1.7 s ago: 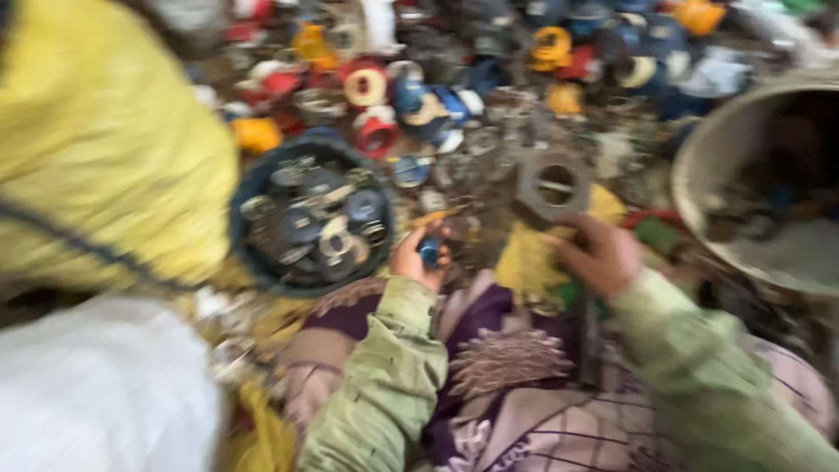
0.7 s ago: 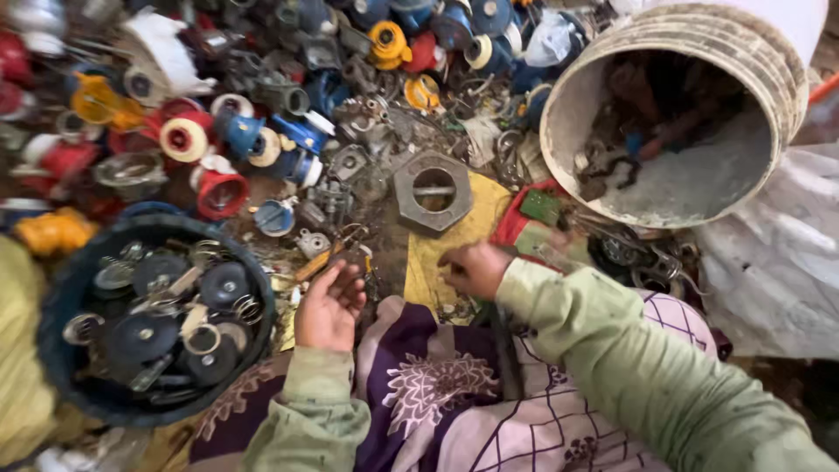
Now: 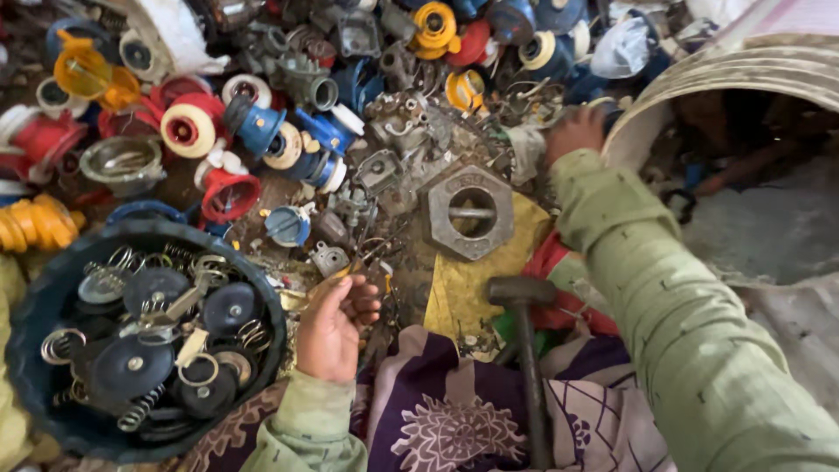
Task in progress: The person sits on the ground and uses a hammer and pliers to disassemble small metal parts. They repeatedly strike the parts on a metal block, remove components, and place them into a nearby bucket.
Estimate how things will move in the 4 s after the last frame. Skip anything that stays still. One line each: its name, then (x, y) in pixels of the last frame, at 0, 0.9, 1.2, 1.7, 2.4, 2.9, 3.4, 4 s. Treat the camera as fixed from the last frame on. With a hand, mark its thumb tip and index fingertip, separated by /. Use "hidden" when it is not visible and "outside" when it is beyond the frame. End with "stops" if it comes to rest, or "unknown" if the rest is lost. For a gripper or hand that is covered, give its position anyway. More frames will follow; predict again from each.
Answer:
blue gas regulator with cream collar: (596, 115) (502, 351) (469, 382) (551, 447) (547, 439) (525, 464) (460, 404) (434, 225)
steel hammer with dark handle: (526, 328) (526, 328) (526, 328) (526, 328) (526, 328) (526, 328) (526, 328) (483, 299)
left hand: (339, 284)/(355, 281) (383, 296)/(372, 263) (438, 398)/(397, 318) (487, 411)/(492, 382) (497, 430)/(439, 349) (475, 401)/(439, 353) (442, 385)/(430, 337) (443, 225)/(408, 197)
right hand: (550, 130)/(558, 121) (539, 264)/(515, 263) (478, 276)/(458, 282) (521, 264)/(447, 288) (481, 307)/(455, 285) (512, 305)/(451, 306) (474, 280)/(459, 257) (452, 286)/(452, 295)

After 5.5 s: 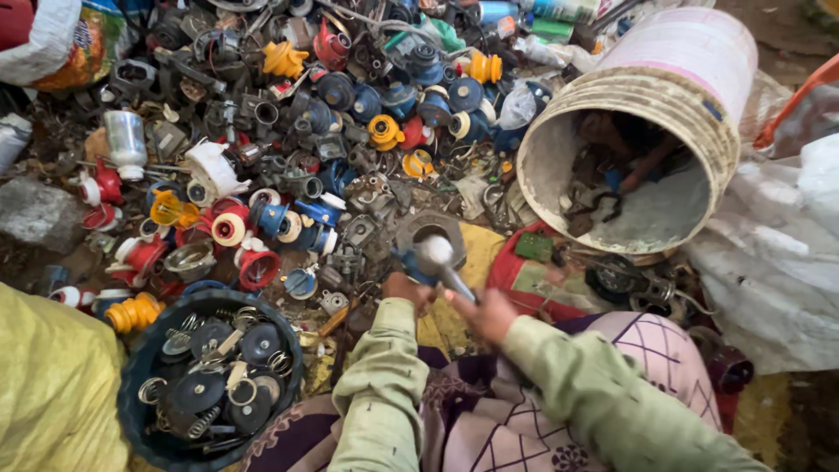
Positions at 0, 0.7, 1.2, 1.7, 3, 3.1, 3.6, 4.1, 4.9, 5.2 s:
blue gas regulator with cream collar: (416, 266) (415, 267) (419, 270) (421, 269) (425, 283) (420, 279) (418, 271) (426, 272) (434, 264) (427, 255)
steel hammer with dark handle: (454, 281) (455, 278) (454, 275) (544, 255) (602, 251) (606, 265) (547, 251) (479, 275) (578, 255) (456, 281)
left hand: (434, 291)/(426, 296) (433, 291)/(421, 293) (433, 296)/(420, 298) (435, 295)/(422, 295) (435, 307)/(421, 303) (432, 304)/(413, 284) (432, 293)/(408, 270) (440, 299)/(431, 298) (449, 291)/(439, 296) (453, 280)/(445, 285)
right hand: (450, 291)/(465, 308) (451, 286)/(463, 312) (447, 287)/(464, 300) (513, 288)/(504, 283) (591, 299)/(548, 288) (594, 315)/(542, 300) (555, 290)/(523, 299) (486, 293)/(491, 317) (560, 294)/(533, 304) (471, 292)/(484, 321)

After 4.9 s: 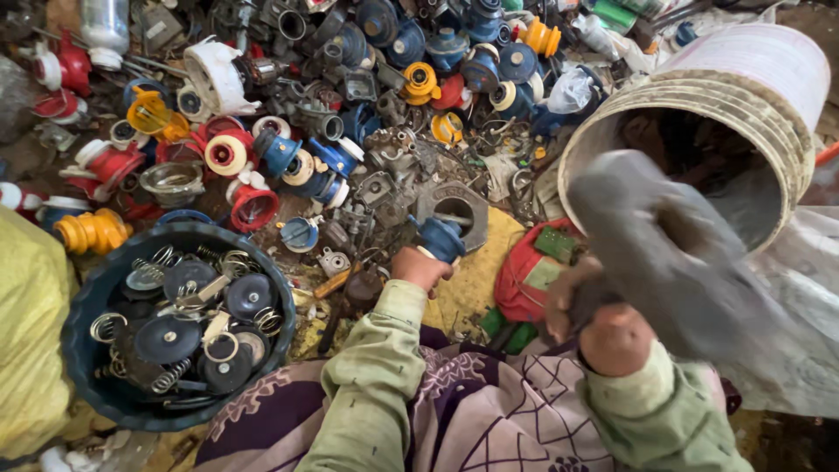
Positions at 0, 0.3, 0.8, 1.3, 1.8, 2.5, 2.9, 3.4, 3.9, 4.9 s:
blue gas regulator with cream collar: (439, 240) (433, 229) (439, 241) (400, 228) (387, 288) (471, 306) (463, 315) (469, 307) (468, 308) (457, 323)
steel hammer with dark handle: (649, 269) (472, 265) (619, 269) (501, 322) (459, 358) (490, 397) stops
left hand: (450, 271)/(437, 274) (455, 261)/(445, 264) (452, 267)/(432, 252) (420, 256)/(412, 233) (411, 321)/(401, 297) (453, 336)/(433, 283) (471, 342)/(446, 307) (446, 335)/(472, 304) (470, 349)/(440, 285) (470, 356)/(441, 317)
right hand: (601, 304)/(561, 307) (477, 277)/(483, 309) (613, 318)/(565, 300) (479, 319)/(481, 323) (438, 371)/(438, 358) (505, 260)/(461, 268) (487, 274)/(458, 272) (492, 268)/(458, 276) (475, 291)/(468, 270) (460, 296)/(453, 291)

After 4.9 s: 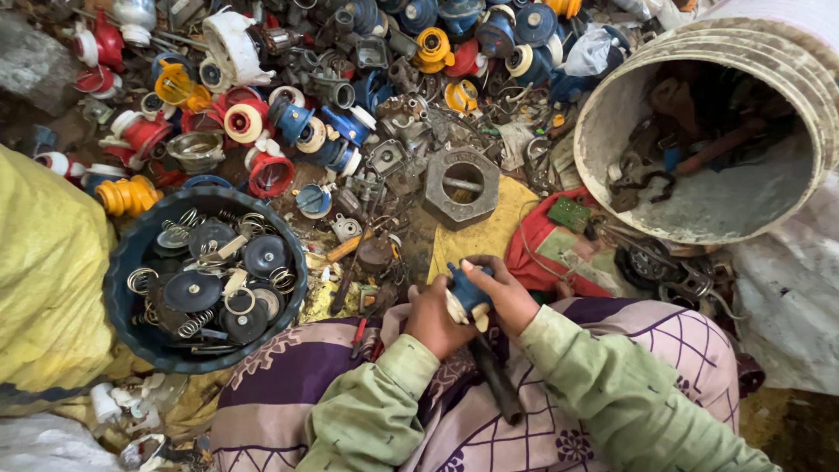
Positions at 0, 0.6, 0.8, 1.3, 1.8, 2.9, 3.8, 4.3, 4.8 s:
blue gas regulator with cream collar: (468, 292) (467, 289) (470, 281) (481, 261) (460, 274) (465, 288) (429, 209) (431, 214) (443, 210)
steel hammer with dark handle: (482, 354) (482, 354) (482, 354) (482, 354) (482, 354) (482, 354) (476, 328) (467, 329) (485, 311)
left hand: (480, 325)/(453, 286) (473, 325)/(452, 282) (460, 297)/(456, 279) (291, 259)/(315, 232) (457, 294)/(455, 298) (479, 317)/(438, 277) (445, 229)/(416, 201) (444, 239)/(415, 217) (457, 236)/(424, 217)
right hand: (471, 265)/(465, 262) (464, 276)/(466, 260) (467, 273)/(469, 257) (495, 240)/(492, 232) (465, 264)/(463, 250) (459, 272)/(463, 257) (438, 310)/(452, 290) (438, 329)/(449, 330) (463, 307)/(467, 317)

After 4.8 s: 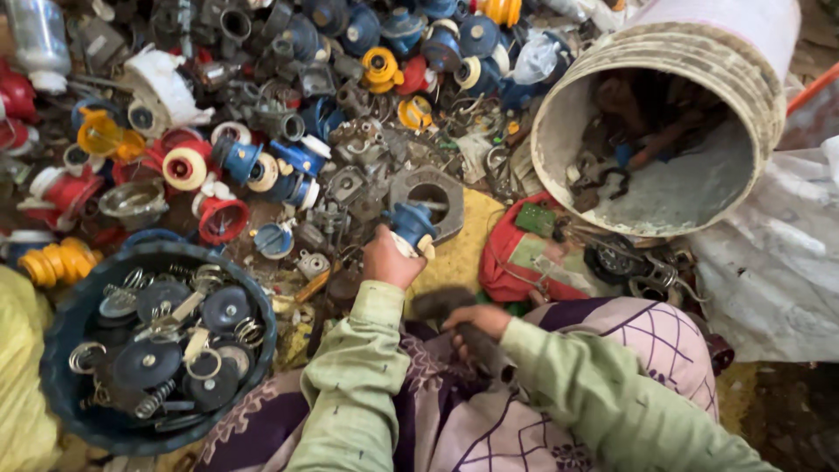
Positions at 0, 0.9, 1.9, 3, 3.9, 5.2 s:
steel hammer with dark handle: (467, 330) (472, 229) (519, 223) (599, 204) (451, 240) (463, 233)
right hand: (443, 322)/(449, 331) (475, 252)/(485, 268) (506, 252)/(510, 269) (560, 259)/(534, 272) (451, 254)/(476, 253) (469, 258)/(471, 267)

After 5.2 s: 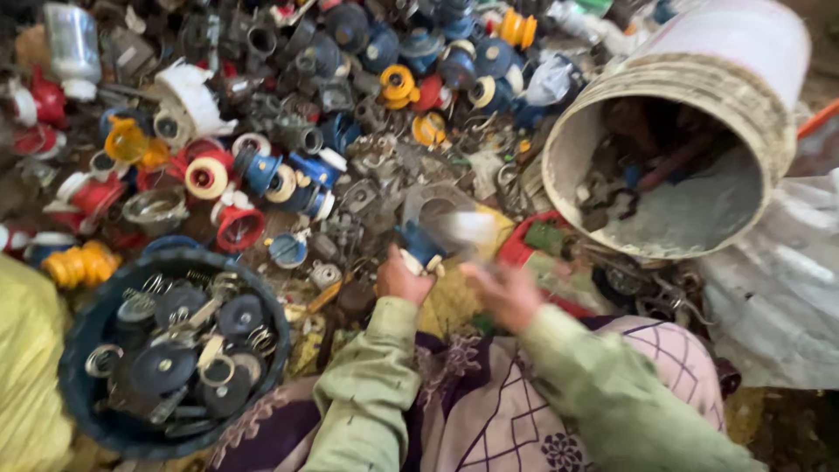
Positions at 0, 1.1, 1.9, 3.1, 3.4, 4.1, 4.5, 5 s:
blue gas regulator with cream collar: (419, 248) (406, 244) (347, 289) (340, 307) (394, 274) (403, 276) (373, 295) (411, 311)
steel hammer with dark handle: (475, 249) (494, 245) (463, 350) stops
blue round regulator cover: hidden (520, 129) (520, 129) (467, 204) (348, 225) outside hidden hidden
left hand: (437, 268)/(402, 247) (426, 263)/(393, 243) (379, 331)/(364, 282) (312, 296)/(346, 282) (355, 269)/(382, 256) (360, 262)/(384, 253) (344, 278)/(369, 271) (380, 295)/(402, 290)
right hand: (479, 273)/(480, 282) (493, 284)/(498, 308) (475, 300)/(480, 270) (472, 206)/(482, 203) (506, 264)/(510, 248) (424, 256)/(417, 197) (478, 279)/(486, 244) (419, 352)/(417, 326)

